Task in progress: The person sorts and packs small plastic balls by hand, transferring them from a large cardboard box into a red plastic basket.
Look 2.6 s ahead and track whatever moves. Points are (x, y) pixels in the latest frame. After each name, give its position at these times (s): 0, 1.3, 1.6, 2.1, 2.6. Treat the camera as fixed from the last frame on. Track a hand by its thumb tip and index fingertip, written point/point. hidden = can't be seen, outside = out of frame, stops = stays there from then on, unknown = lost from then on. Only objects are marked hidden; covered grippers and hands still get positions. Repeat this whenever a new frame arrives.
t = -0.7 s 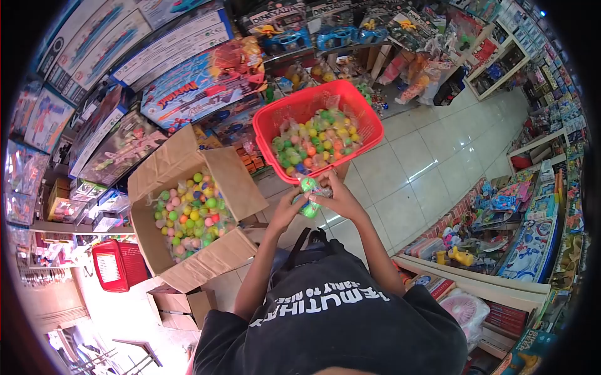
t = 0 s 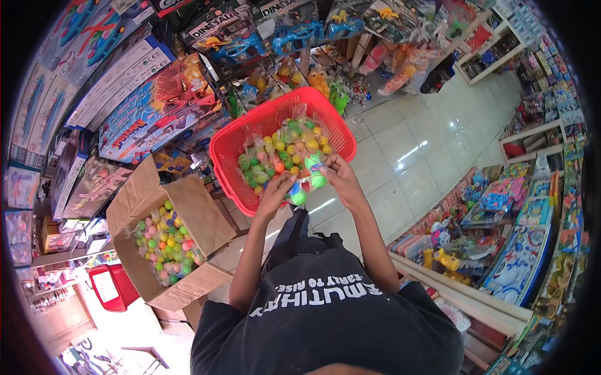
clear bag of green plastic balls: (308, 184) (294, 128) (297, 126) stops
left hand: (293, 176)/(298, 179) (281, 131)/(278, 134) (290, 133)/(286, 132) (287, 136)/(278, 127) (293, 135)/(284, 127)
right hand: (322, 170)/(327, 167) (300, 145)/(303, 139) (301, 146)/(303, 139) (305, 152)/(302, 138) (303, 149)/(299, 136)

